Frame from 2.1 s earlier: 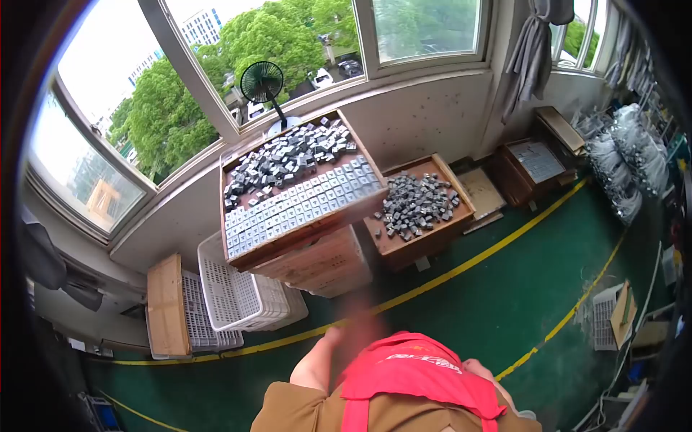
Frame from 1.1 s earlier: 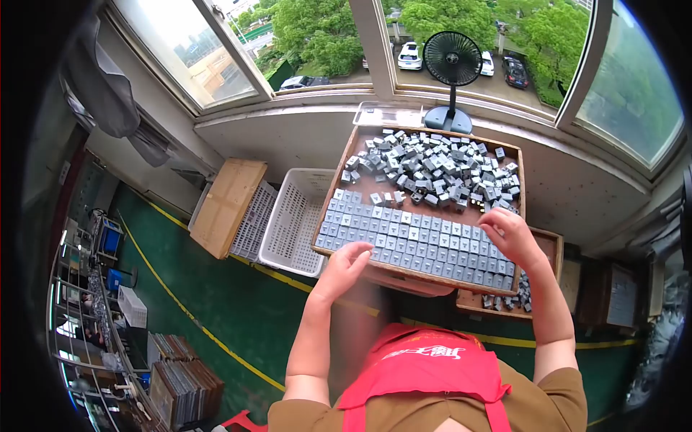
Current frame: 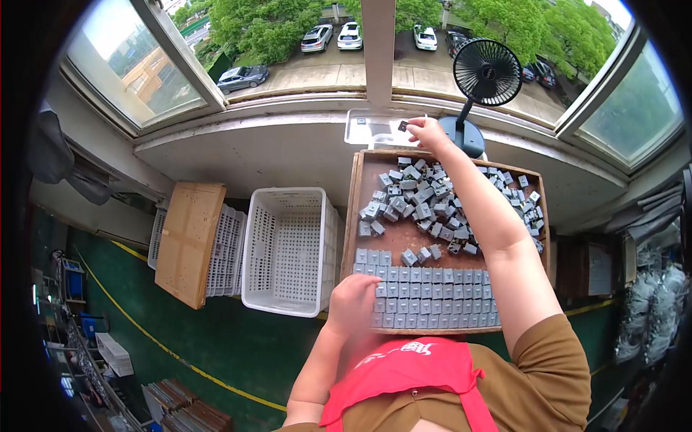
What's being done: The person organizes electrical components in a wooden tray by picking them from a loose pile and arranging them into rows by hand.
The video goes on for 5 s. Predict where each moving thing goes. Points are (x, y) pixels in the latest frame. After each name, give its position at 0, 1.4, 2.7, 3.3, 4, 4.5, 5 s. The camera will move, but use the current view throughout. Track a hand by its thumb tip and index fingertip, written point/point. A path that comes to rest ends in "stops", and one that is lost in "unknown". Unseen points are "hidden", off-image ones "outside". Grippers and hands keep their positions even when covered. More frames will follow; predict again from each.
gray cube component: hidden hidden hidden (473, 255) (464, 253) (454, 258) (449, 257)
left hand: (371, 282)/(376, 279) (418, 253)/(407, 241) (432, 241)/(434, 225) (433, 250)/(436, 245) (447, 256)/(443, 247) (444, 260)/(441, 246) (451, 263)/(449, 245)
right hand: (404, 128)/(404, 125) (437, 255)/(446, 248) (444, 247)/(450, 234) (476, 255)/(475, 248) (470, 258)/(469, 251) (465, 259)/(471, 248) (487, 249)/(494, 242)

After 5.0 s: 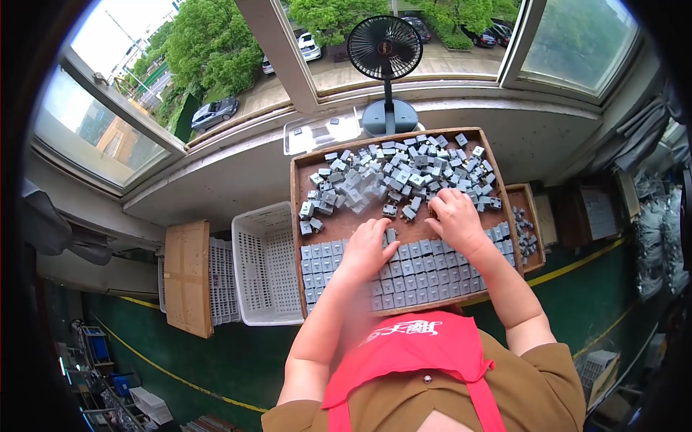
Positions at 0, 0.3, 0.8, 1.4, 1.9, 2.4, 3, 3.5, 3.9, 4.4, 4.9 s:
left hand: (394, 241)/(388, 224) (393, 242)/(390, 225) (406, 240)/(398, 222) (412, 229)/(401, 224) (410, 229)/(401, 222) (414, 228)/(401, 220) (415, 236)/(409, 227) (429, 231)/(426, 215) (432, 236)/(426, 220) (428, 237)/(421, 223) (438, 234)/(428, 223)
right hand: (431, 218)/(436, 209) (414, 219)/(416, 215) (424, 214)/(421, 212) (428, 215)/(417, 202) (418, 225)/(415, 219) (429, 221)/(426, 203) (441, 206)/(441, 197) (456, 226)/(456, 211) (448, 233)/(446, 225) (442, 229)/(449, 221) (457, 225)/(467, 222)

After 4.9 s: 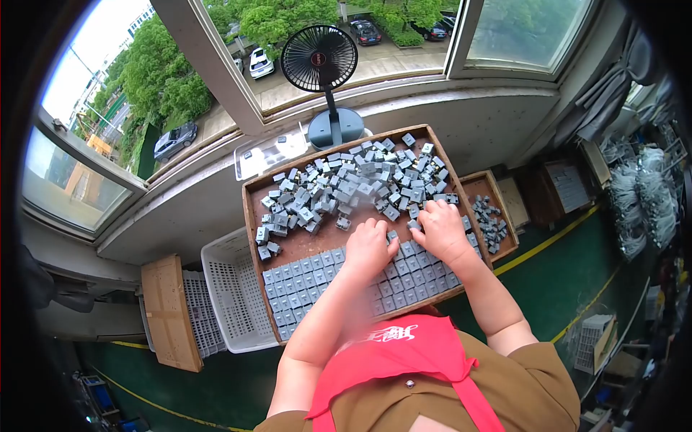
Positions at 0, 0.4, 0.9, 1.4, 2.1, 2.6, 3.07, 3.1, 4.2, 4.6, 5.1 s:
left hand: (395, 240)/(384, 230) (396, 237)/(388, 225) (407, 235)/(402, 223) (418, 228)/(412, 219) (425, 233)/(415, 221) (437, 223)/(435, 214) (436, 227)/(424, 219) (436, 227)/(424, 219) (452, 225)/(440, 213) (451, 225)/(439, 214) (361, 242)/(357, 234)
right hand: (413, 228)/(424, 223) (411, 227)/(419, 224) (430, 217)/(427, 206) (439, 213)/(433, 206) (441, 219)/(439, 212) (452, 223)/(453, 213) (447, 217)/(445, 210) (449, 216)/(446, 210) (459, 198)/(456, 189) (468, 209)/(464, 207) (394, 218)/(391, 215)

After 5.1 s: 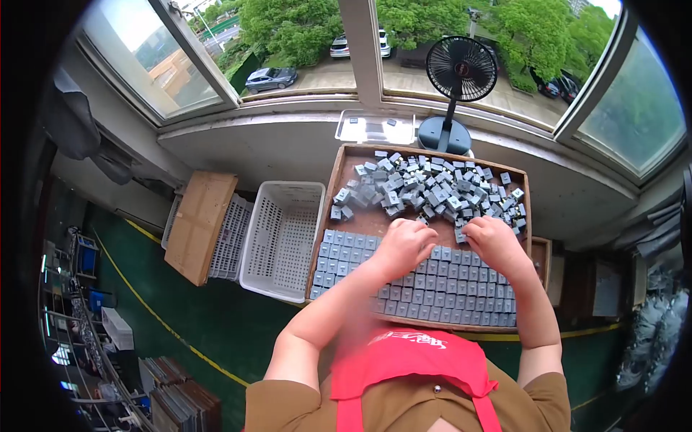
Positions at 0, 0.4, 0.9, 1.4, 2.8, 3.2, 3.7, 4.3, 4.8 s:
gray cube component: hidden hidden hidden (345, 196) (342, 180) (342, 182) hidden hidden hidden
left hand: (431, 246)/(432, 237) (336, 216)/(334, 208) (342, 208)/(342, 199) (344, 211)/(337, 204) (341, 194)/(341, 186) (341, 197)/(341, 185) (123, 341)/(137, 328) unknown
right hand: (469, 239)/(468, 235) (348, 206)/(338, 193) (365, 217)/(362, 207) (355, 189)/(346, 183) (368, 165)/(367, 160) (365, 175)/(361, 165) (353, 183)/(348, 180) (357, 213)/(358, 212) (362, 217)/(354, 215)

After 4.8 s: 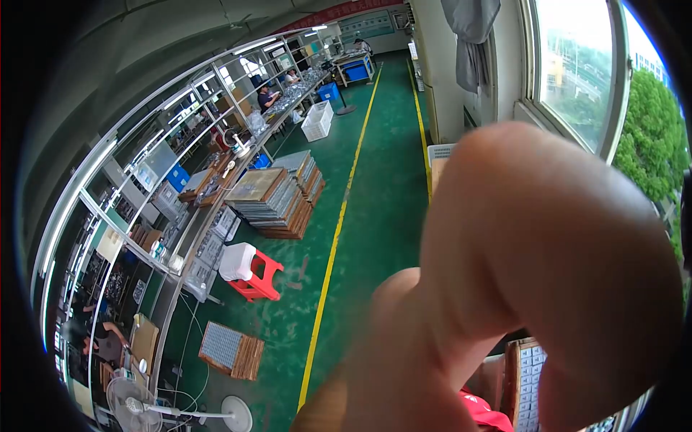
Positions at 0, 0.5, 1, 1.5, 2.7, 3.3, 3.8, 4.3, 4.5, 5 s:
gray cube component: hidden hidden hidden hidden hidden hidden (593, 384) (572, 390) stops
left hand: (314, 405)/(454, 407) (278, 418)/outside (580, 261)/(589, 263) (576, 361)/(581, 356) (575, 365)/(579, 364) (578, 370)/(583, 366) (576, 385)/(585, 377) (574, 382)/(581, 377) (574, 376)/(580, 372) (575, 388)/(582, 382)
right hand: (578, 356)/(578, 349) (579, 353)/(581, 347) (581, 355)/(584, 354) (582, 387)/(593, 377) (579, 392)/(585, 391) (572, 385)/(577, 386) (588, 388)/(598, 382) (574, 401)/(582, 400) (575, 403)/(582, 401) (594, 397)/(602, 390)

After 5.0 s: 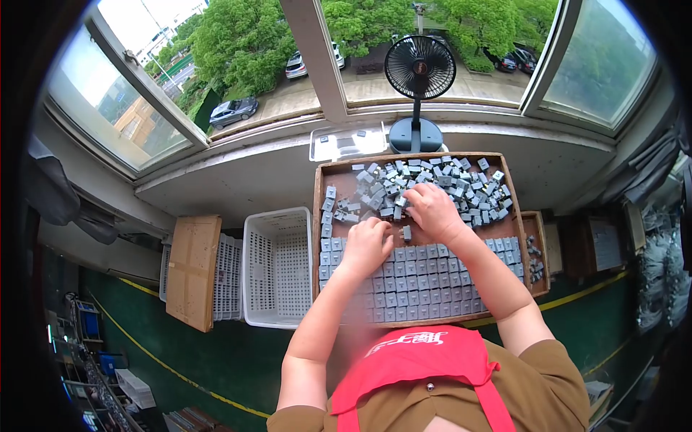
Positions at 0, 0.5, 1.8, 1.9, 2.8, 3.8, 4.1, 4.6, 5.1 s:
left hand: (390, 239)/(386, 227) (401, 240)/(394, 227) (416, 238)/(413, 231) (413, 239)/(408, 231) (425, 237)/(419, 228) (436, 234)/(435, 224) (446, 222)/(452, 209) (455, 235)/(451, 225) (430, 237)/(428, 225)
right hand: (411, 209)/(405, 199) (417, 237)/(414, 228) (446, 220)/(448, 214) (434, 221)/(436, 215) (456, 229)/(464, 216) (474, 232)/(478, 220) (462, 231)/(468, 221) (467, 236)/(471, 231) (468, 232)/(468, 222)

